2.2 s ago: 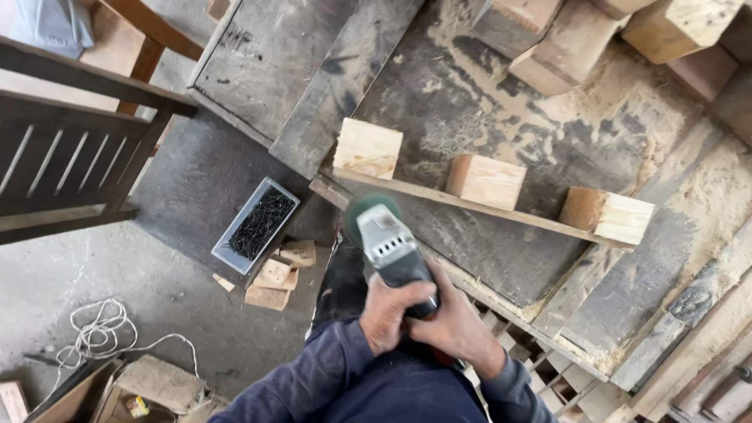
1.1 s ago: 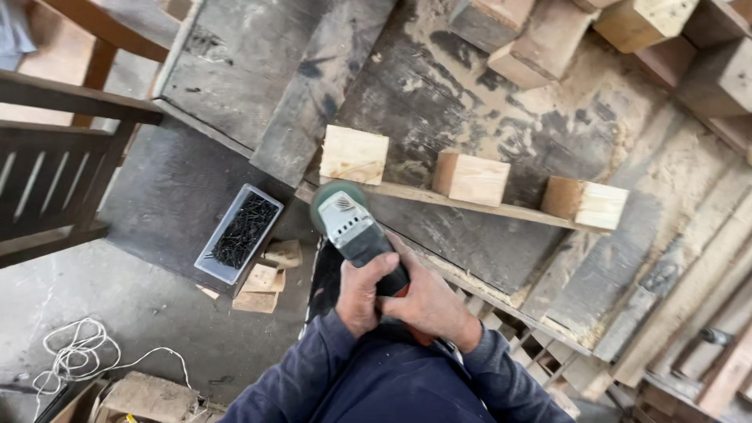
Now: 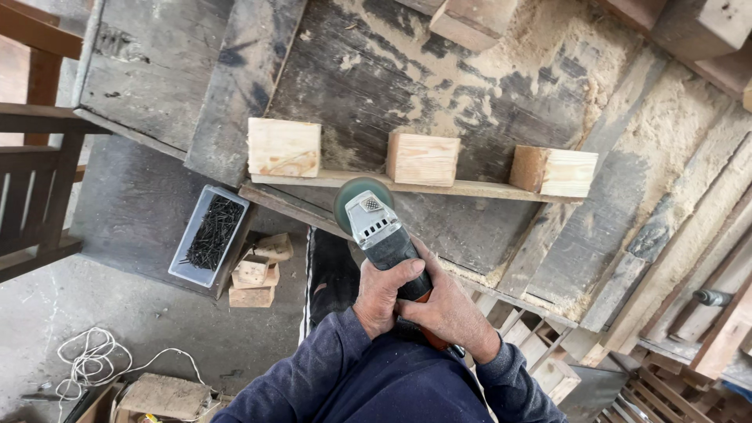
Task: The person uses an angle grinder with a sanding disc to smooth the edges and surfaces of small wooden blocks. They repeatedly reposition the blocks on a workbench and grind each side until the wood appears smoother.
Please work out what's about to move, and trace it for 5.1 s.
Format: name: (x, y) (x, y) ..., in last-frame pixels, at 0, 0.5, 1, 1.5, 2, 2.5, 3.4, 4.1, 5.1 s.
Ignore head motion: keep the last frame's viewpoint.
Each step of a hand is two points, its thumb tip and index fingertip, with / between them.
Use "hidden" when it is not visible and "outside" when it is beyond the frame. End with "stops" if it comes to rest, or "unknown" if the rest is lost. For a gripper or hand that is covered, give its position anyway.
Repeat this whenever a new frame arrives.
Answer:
orange and black angle grinder: (390, 249) (448, 258) (516, 263) (565, 265) (605, 271) (621, 274) (651, 302) (637, 315) outside
wooden slat with three blocks: (421, 167) (421, 167) (421, 167) (421, 167) (421, 167) (421, 167) (421, 167) (407, 169) (450, 211)
left hand: (417, 264)/(415, 253) (481, 274)/(473, 262) (552, 281)/(536, 268) (602, 283)/(581, 270) (644, 290)/(624, 276) (661, 293)/(643, 282) (680, 335)/(660, 319) (506, 145)/(476, 121) (480, 262)/(526, 210)
right hand: (397, 310)/(414, 237) (455, 316)/(469, 246) (520, 319)/(532, 252) (567, 315)/(575, 257) (612, 320)/(612, 261) (626, 319)/(625, 266) (621, 330)/(624, 307) (621, 327)/(602, 308) outside/(607, 401)

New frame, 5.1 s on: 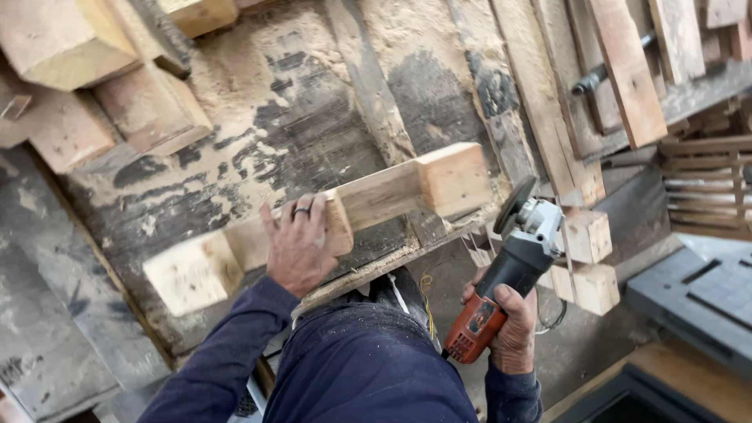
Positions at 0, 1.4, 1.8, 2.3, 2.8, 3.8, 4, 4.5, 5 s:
orange and black angle grinder: (515, 268) (514, 403) (483, 399) (478, 390) (485, 372) (482, 379) (484, 366) (485, 363) (489, 374)
wooden slat with three blocks: (317, 227) (352, 263) (355, 268) (350, 266) (349, 263) (351, 264) (350, 262) stops
left hand: (336, 255)/(320, 198) (458, 350)/(475, 300) (487, 295)/(467, 294) (479, 292)/(460, 292) (477, 290)/(458, 292) (482, 291)/(464, 292) (482, 290)/(464, 291) stops
right hand: (501, 287)/(484, 272) (513, 418)/(501, 393) (483, 416)/(472, 390) (477, 406)/(467, 386) (483, 386)/(472, 371) (482, 391)/(468, 375) (484, 379)/(471, 363) (483, 374)/(474, 359) (488, 386)/(476, 370)

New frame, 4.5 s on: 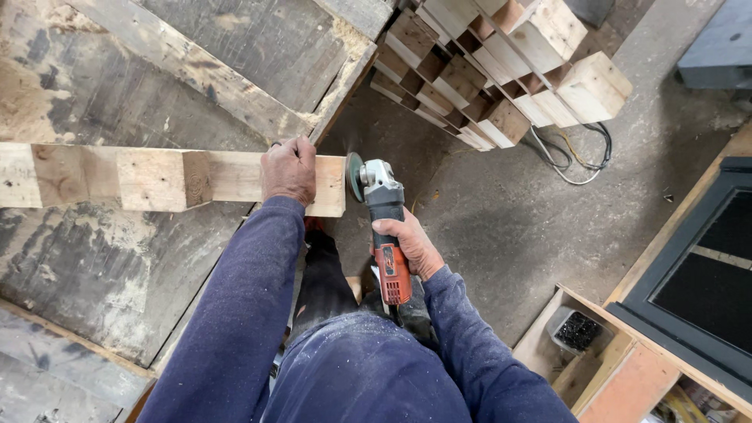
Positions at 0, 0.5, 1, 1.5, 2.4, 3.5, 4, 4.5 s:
orange and black angle grinder: (385, 213) (387, 221) (387, 237) (389, 225) (388, 221) (383, 255) (385, 255) (390, 240)
right hand: (378, 224)/(380, 216) (381, 233)/(380, 225) (382, 248)/(379, 235) (384, 232)/(379, 223) (382, 232)/(381, 223) (375, 268)/(376, 251) (378, 266)/(375, 253) (385, 252)/(382, 242)

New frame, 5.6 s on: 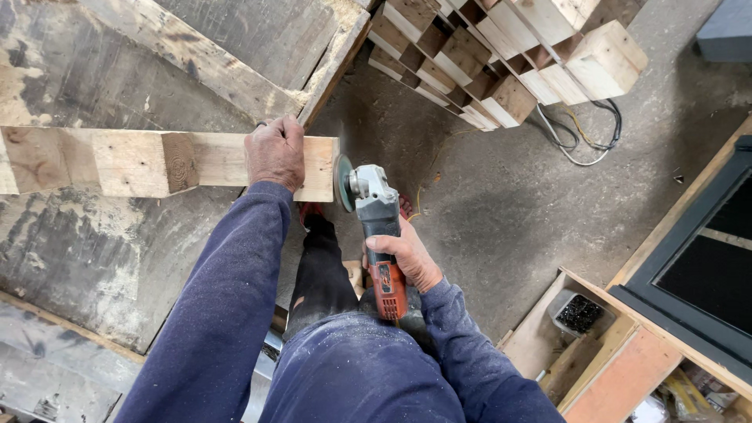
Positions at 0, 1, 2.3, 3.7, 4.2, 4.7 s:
orange and black angle grinder: (378, 226) (380, 204) (382, 212) (366, 238) (337, 234) (376, 236)
wooden slat with three blocks: (141, 162) (142, 160) (142, 161) (115, 154) (106, 125) (122, 124)
left hand: (294, 109)/(299, 131) (295, 108)/(297, 125) (295, 111)/(297, 129) (203, 189)/(152, 119) (151, 146)/(94, 70) (135, 95)/(75, 121)
right hand: (373, 241)/(374, 226) (371, 215)/(373, 208) (376, 224)/(376, 215) (360, 247)/(360, 245) (330, 239)/(332, 236) (371, 242)/(372, 240)

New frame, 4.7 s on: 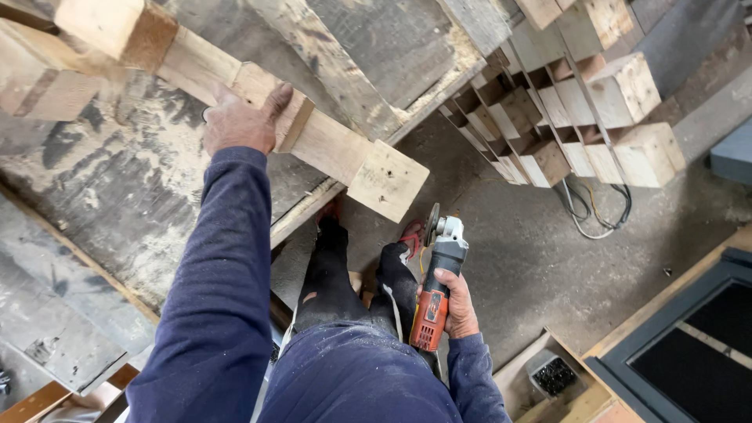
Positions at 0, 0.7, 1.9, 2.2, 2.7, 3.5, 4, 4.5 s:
orange and black angle grinder: (443, 267) (428, 285) (407, 286) (410, 288) (416, 274) (426, 252) (437, 243) (433, 245)
wooden slat with three blocks: (261, 108) (265, 119) (288, 136) (292, 138) (286, 133) (283, 128) (288, 125) (288, 123)
left hand: (289, 88)/(216, 93) (363, 203)/(393, 150) (401, 149)/(377, 167) (406, 149)/(383, 167) (398, 149)/(379, 163) (397, 148)/(381, 156) stops
right hand: (440, 272)/(435, 269) (422, 295)/(416, 278) (401, 298)/(398, 276) (404, 300)/(400, 277) (410, 285)/(407, 266) (418, 261)/(416, 247) (430, 253)/(426, 238) (430, 253)/(423, 243)

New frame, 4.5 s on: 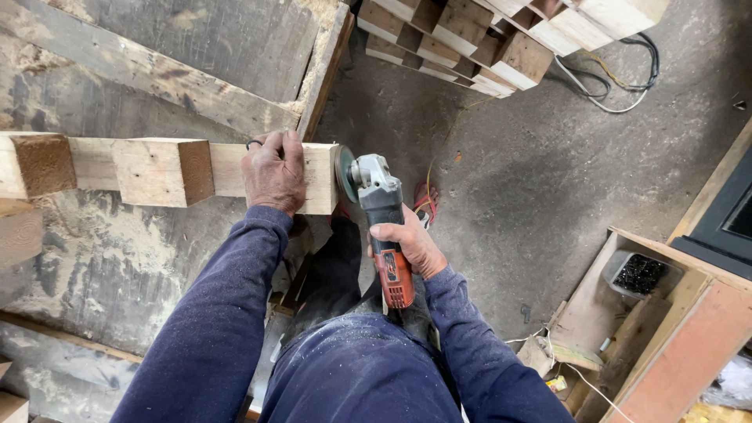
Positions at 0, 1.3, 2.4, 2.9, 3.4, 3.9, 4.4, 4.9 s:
orange and black angle grinder: (383, 215) (378, 218) (379, 221) (380, 232) (377, 225) (376, 231) (371, 261) (379, 221)
right hand: (377, 227)/(377, 215) (369, 229)/(372, 216) (374, 231)/(372, 225) (372, 242)/(370, 240) (369, 240)/(369, 228) (366, 245)/(370, 227) (361, 277)/(361, 260) (372, 231)/(373, 223)

